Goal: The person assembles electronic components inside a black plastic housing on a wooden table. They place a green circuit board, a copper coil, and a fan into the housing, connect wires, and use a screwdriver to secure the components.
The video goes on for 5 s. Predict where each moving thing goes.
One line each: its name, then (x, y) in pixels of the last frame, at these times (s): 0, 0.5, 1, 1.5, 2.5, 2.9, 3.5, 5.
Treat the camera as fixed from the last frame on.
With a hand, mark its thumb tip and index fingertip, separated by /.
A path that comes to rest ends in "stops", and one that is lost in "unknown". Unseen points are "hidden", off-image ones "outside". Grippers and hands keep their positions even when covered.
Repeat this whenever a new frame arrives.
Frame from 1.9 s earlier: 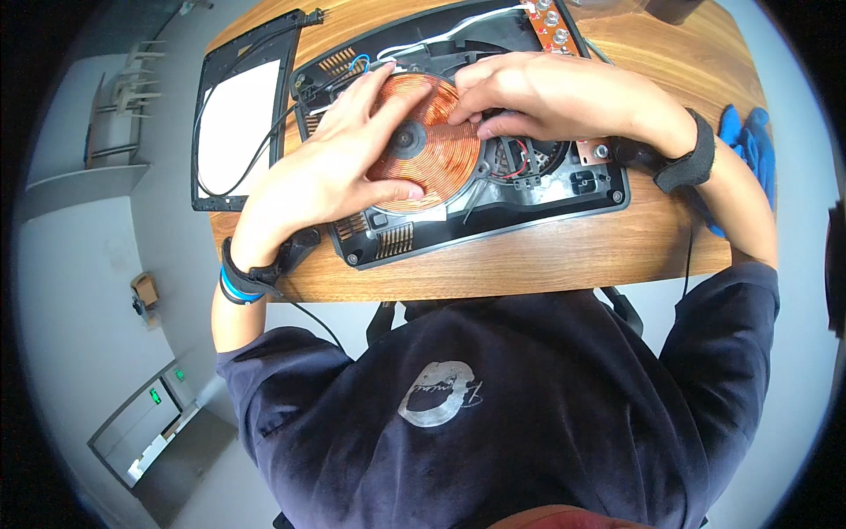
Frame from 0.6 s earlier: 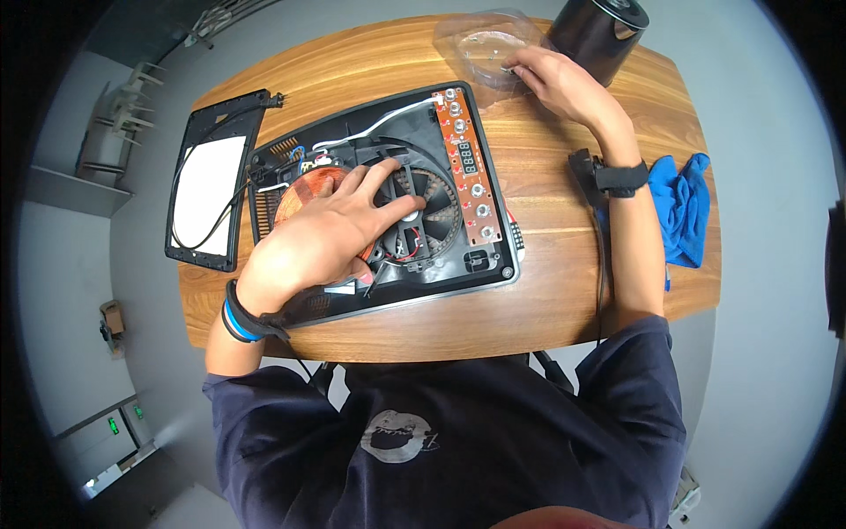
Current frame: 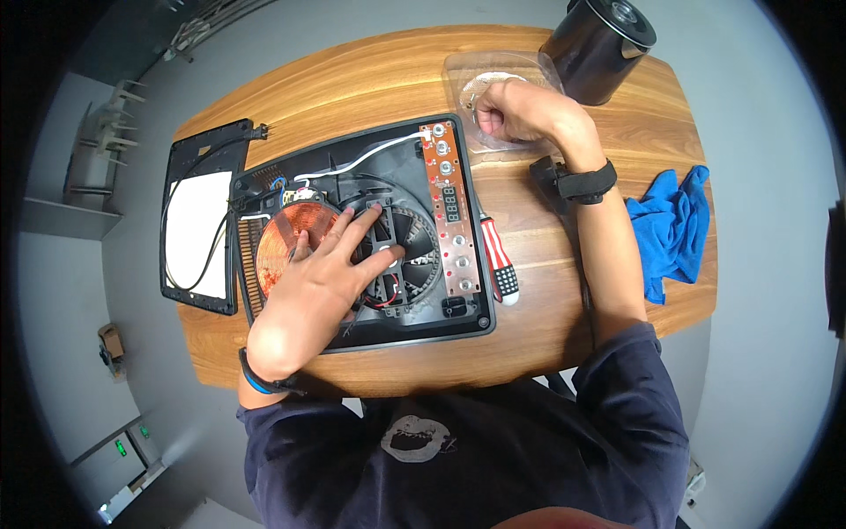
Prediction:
red and white screwdriver: (494, 249) (494, 249) (494, 249) (494, 249) (494, 249) (507, 243) (543, 146) (528, 157)
small silver screw: hidden hidden (512, 116) (464, 143) (452, 168) (440, 163) (418, 138) (407, 142)
left hand: (340, 297)/(394, 249) (353, 290)/(406, 257) (350, 285)/(398, 250) (348, 303)/(402, 249) (442, 177)/(444, 161) (435, 166)/(429, 156) (404, 147)/(409, 135) (398, 151)/(387, 139)
right hand: (498, 129)/(493, 124) (515, 127)/(513, 119) (523, 111)/(523, 102) (476, 139)/(476, 125) (493, 177)/(512, 147) (501, 244)/(491, 204) (540, 143)/(526, 107) (513, 151)/(496, 112)

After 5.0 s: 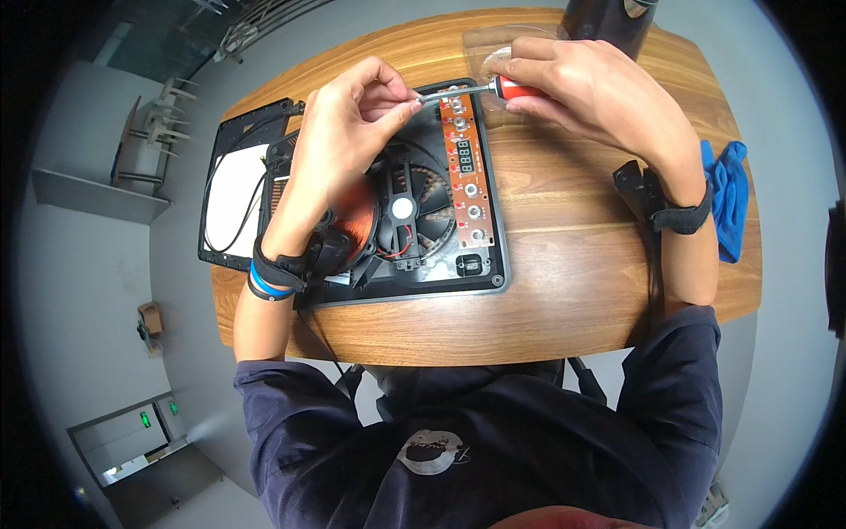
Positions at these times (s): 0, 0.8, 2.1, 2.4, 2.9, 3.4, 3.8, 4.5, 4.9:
orange control board with digital display: (465, 167) (465, 167) (466, 158) (468, 161) (469, 160) (467, 178) (463, 191) (461, 178) (459, 177)
red and white screwdriver: (516, 87) (521, 65) hidden hidden (510, 55) (528, 45) (527, 58) (529, 59) (524, 65)
small silver screw: (420, 101) (453, 73) hidden hidden (447, 78) (462, 68) (462, 81) (460, 83) (457, 89)
left hand: (412, 109)/(401, 98) (382, 227)/(394, 178) (430, 228)/(493, 204) (432, 234)/(476, 218) (456, 217)/(488, 209) (459, 249)/(487, 243) (452, 259)/(480, 253) (444, 242)/(479, 236) (445, 239)/(479, 228)
right hand: (516, 98)/(495, 64) (541, 81)/(528, 54) (576, 68)/(570, 48) (571, 79)/(572, 57) (529, 66)/(531, 49) (546, 62)/(553, 48) (546, 76)/(564, 64) (545, 74)/(562, 64) (543, 78)/(555, 67)

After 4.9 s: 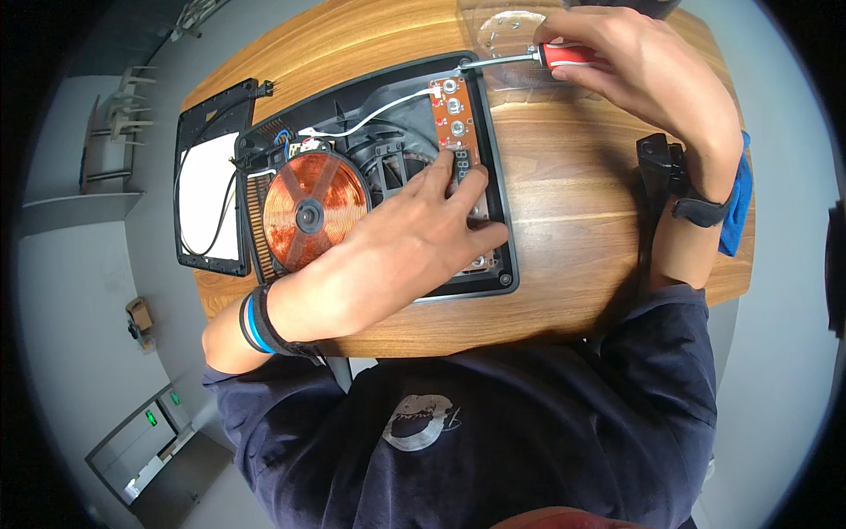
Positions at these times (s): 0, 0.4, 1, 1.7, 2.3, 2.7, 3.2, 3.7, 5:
orange control board with digital display: (461, 167) (463, 173) (466, 172) (469, 171) (479, 170) (476, 169) (474, 169) (474, 170) hidden
red and white screwdriver: (556, 56) (551, 60) (553, 68) (535, 66) (467, 41) (440, 27) (442, 31) (459, 23) (445, 26)
small silver screw: (460, 67) (465, 70) (471, 77) (477, 76) (465, 82) (456, 83) stops
left hand: (449, 237)/(486, 225) (437, 198)/(467, 135) (425, 151)/(447, 113) (432, 151)/(450, 116) (437, 159)/(461, 117) stops
right hand: (566, 64)/(579, 51) (556, 66)/(548, 40) (555, 73)/(543, 45) (548, 71)/(543, 49) (487, 21)/(479, 13) (455, 2)/outside (469, 17)/outside (445, 17)/outside (436, 11)/outside

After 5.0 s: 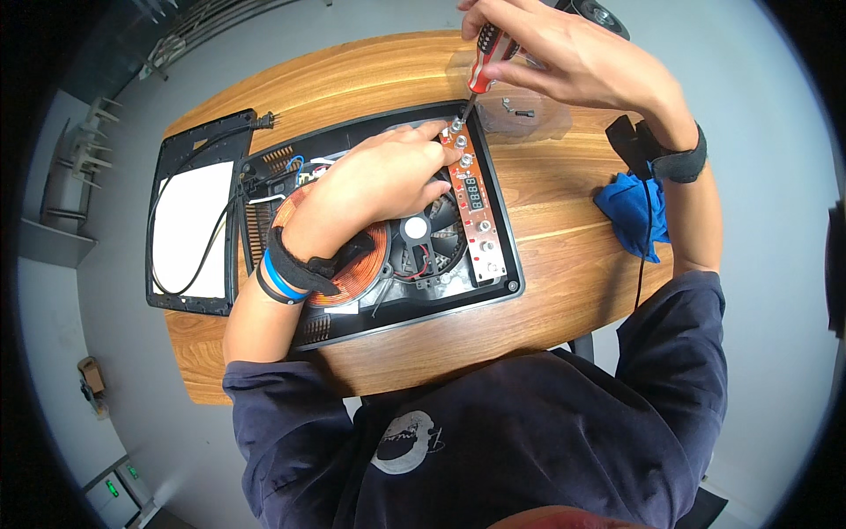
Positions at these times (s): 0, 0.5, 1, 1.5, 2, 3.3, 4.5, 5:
red and white screwdriver: (484, 73) (490, 77) (503, 66) (525, 69) (532, 85) (542, 86) (538, 93) (540, 84)
right hand: (483, 61)/(487, 34) (495, 69)/(494, 35) (511, 47)/(525, 26) (537, 70)/(558, 55) (545, 87)/(561, 69) (552, 86)/(561, 58) (555, 98)/(558, 77) (558, 90)/(555, 67)

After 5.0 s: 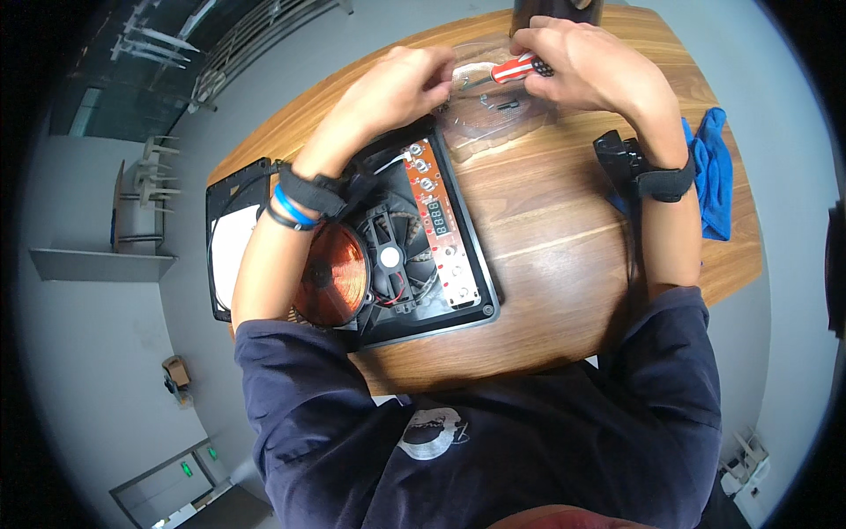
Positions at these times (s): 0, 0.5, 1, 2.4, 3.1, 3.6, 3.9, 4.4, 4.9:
red and white screwdriver: (512, 70) (463, 69) (451, 74) (446, 77) (449, 81) (449, 83) (449, 82) (469, 71) (467, 76)
small silver screw: (451, 85) (381, 111) (374, 124) (376, 117) (378, 121) (376, 121) (368, 122) (390, 109) (398, 113)
left hand: (450, 86)/(440, 78) (376, 115)/(371, 112) (371, 126)/(354, 114) (376, 124)/(359, 114) (377, 127)/(361, 115) (377, 130)/(362, 115) (379, 138)/(361, 104) (399, 328)/(412, 222) (406, 346)/(416, 232)
right hand: (533, 71)/(525, 44) (477, 75)/(492, 40) (466, 79)/(486, 45) (462, 83)/(486, 49) (467, 91)/(474, 53) (469, 92)/(471, 55) (468, 91)/(471, 55) (486, 77)/(497, 41) (479, 82)/(492, 48)

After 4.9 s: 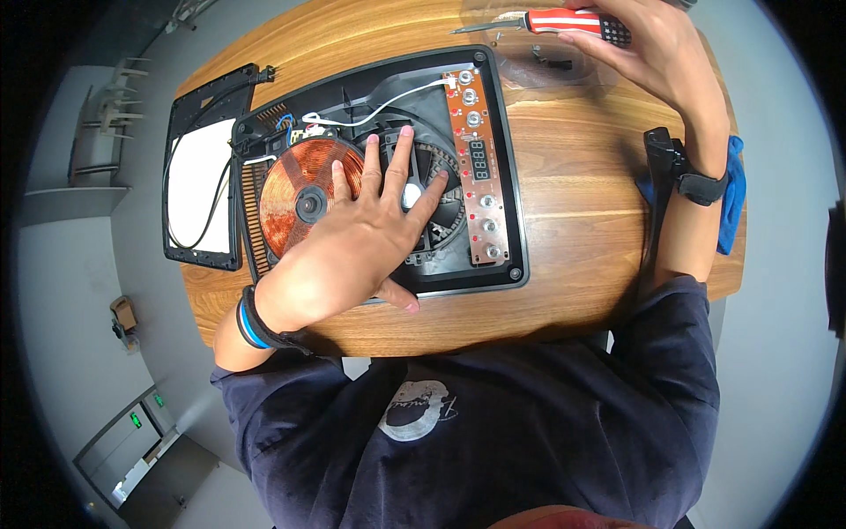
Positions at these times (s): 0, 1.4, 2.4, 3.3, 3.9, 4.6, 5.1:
black plastic housing with copper coil and fan: (386, 179) (367, 106) stops
red and white screwdriver: (555, 21) (591, 108) (529, 104) (493, 103) (530, 86) (515, 88) (527, 89)
small silver screw: (459, 32) (493, 132) (466, 146) (440, 156) (464, 146) (455, 149) (464, 147)
left hand: (401, 303)/(435, 171) (390, 186)/(433, 68) (409, 174)/(490, 124) (407, 178)/(470, 111) stops
right hand: (570, 32)/(591, 7) (613, 120)/(615, 83) (557, 100)/(526, 72) (514, 122)/(525, 47) (556, 89)/(517, 13) (527, 114)/(507, 29) (554, 106)/(536, 47)

